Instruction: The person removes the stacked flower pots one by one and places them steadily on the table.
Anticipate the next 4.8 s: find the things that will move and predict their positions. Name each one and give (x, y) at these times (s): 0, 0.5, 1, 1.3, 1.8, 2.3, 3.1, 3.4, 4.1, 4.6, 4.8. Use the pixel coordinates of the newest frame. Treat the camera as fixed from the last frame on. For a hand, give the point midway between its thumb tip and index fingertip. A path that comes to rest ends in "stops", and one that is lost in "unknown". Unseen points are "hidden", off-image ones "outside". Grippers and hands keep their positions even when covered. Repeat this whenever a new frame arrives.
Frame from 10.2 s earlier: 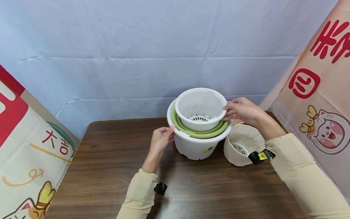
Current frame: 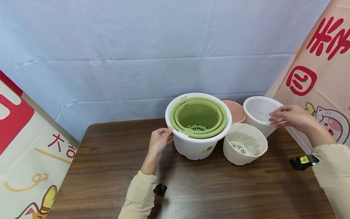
right hand: (273, 115) (265, 113) (256, 111) (251, 112) (242, 113) (233, 112) (225, 109) stops

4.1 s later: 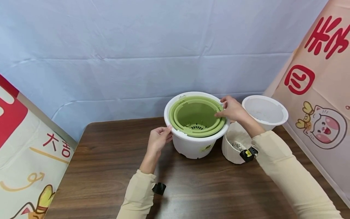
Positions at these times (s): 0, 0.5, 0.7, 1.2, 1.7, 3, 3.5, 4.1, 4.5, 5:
right hand: (222, 108) (222, 108) (222, 108) (222, 108) (222, 108) (223, 112) (226, 111) stops

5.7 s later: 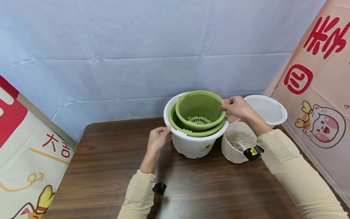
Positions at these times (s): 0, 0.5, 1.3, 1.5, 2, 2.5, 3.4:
small green plastic flower pot: (200, 111) (201, 111) (202, 109) (202, 109) (204, 107) (204, 106) (210, 99)
right hand: (227, 108) (226, 108) (226, 105) (226, 106) (228, 103) (230, 98) (237, 90)

